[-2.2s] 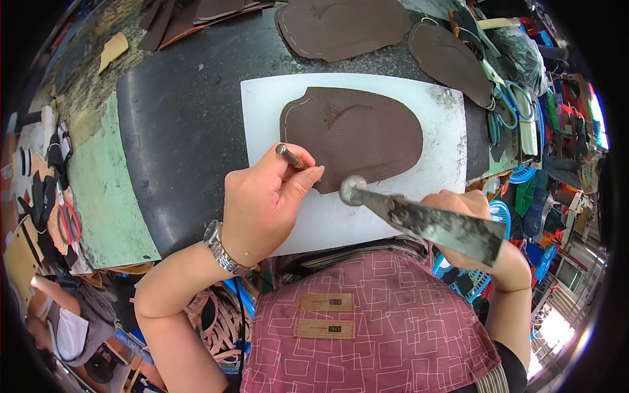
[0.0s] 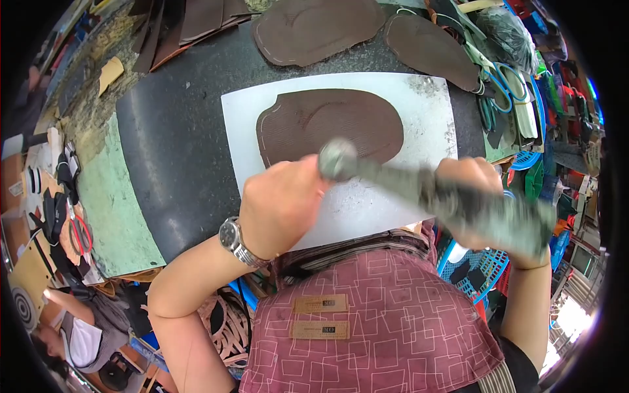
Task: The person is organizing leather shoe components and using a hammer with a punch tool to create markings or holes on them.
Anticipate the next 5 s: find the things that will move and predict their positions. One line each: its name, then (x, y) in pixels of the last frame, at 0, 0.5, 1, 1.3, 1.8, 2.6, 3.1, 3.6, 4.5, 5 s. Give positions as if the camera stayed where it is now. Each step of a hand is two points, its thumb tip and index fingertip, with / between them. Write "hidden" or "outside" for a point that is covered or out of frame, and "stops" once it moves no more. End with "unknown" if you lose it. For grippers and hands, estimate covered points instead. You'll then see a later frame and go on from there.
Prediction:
metal cobbler's hammer with wooden handle: (442, 196) (441, 167) (434, 169) (403, 193) (407, 215) (406, 212) (420, 195) (427, 185) (443, 234) (444, 181)
slim metal punch tool: hidden (314, 154) (286, 140) (269, 176) (323, 256) (288, 178) (289, 167) (288, 163) (305, 159) (315, 156)
left hand: (314, 179)/(306, 173) (333, 165)/(315, 160) (308, 150)/(300, 145) (286, 174)/(284, 169) (306, 228)/(304, 226) (297, 182)/(294, 179) (306, 176)/(294, 172) (304, 168)/(295, 167) (330, 182)/(325, 177) (333, 169)/(319, 164)
right hand: (442, 196)/(440, 180) (439, 202)/(435, 178) (430, 206)/(423, 181) (414, 209)/(408, 194) (410, 222)/(409, 201) (412, 218)/(409, 194) (422, 210)/(424, 187) (423, 219)/(419, 199) (429, 223)/(431, 202) (447, 196)/(432, 175)

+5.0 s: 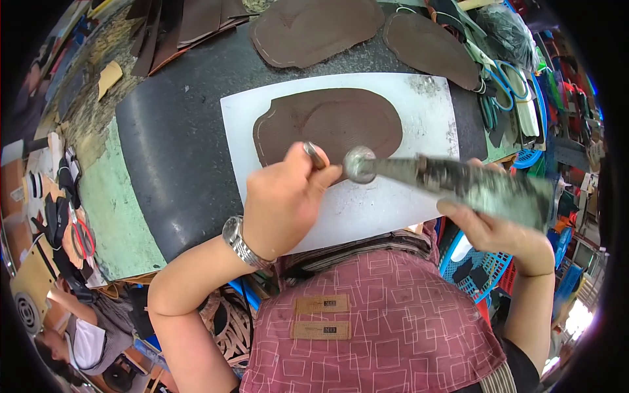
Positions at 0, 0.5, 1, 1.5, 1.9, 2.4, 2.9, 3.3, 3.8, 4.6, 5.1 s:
metal cobbler's hammer with wooden handle: (447, 183) (444, 132) (381, 107) (390, 118) (393, 131) (388, 129) (380, 117) (396, 93) (415, 55) (461, 55) (392, 133)
slim metal punch tool: (316, 158) (293, 138) (241, 102) (248, 129) (252, 148) (258, 138) (254, 119) (255, 121) (327, 92) (317, 94) (244, 132)
brown leather shoe upper piece: (327, 132) (327, 132) (327, 132) (327, 132) (327, 132) (327, 132) (320, 148) (323, 153) (345, 173) (342, 159) (342, 159)
left hand: (335, 171)/(320, 166) (316, 148)/(305, 147) (259, 99)/(256, 99) (268, 131)/(258, 119) (273, 153)/(259, 141) (275, 144)/(270, 137) (265, 118)/(269, 114) (261, 117)/(262, 113) (344, 89)/(342, 90) (332, 92)/(334, 88) (255, 128)/(257, 124)
right hand: (450, 198)/(435, 178) (438, 175)/(431, 157) (397, 141)/(384, 123) (415, 143)/(392, 127) (415, 157)/(389, 130) (414, 156)/(385, 136) (396, 146)/(378, 118) (391, 134)/(385, 112) (392, 117)/(389, 83) (441, 85)/(437, 72) (412, 164)/(397, 155)

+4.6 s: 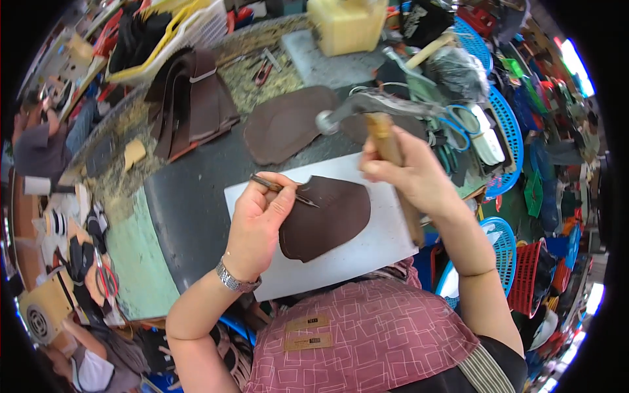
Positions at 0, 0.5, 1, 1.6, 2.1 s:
metal cobbler's hammer with wooden handle: (383, 136) (343, 206) (351, 204) (349, 181) (367, 183)
slim metal punch tool: (282, 191) (243, 213) (255, 204) (264, 204) (284, 209)
left hand: (291, 189)/(293, 185) (250, 210)/(252, 207) (267, 203)/(263, 203) (269, 205)/(265, 203) (286, 207)/(280, 205)
right hand: (366, 167)/(368, 155) (358, 226)/(347, 221) (356, 226)/(358, 204) (349, 208)/(346, 194) (363, 221)/(354, 204)

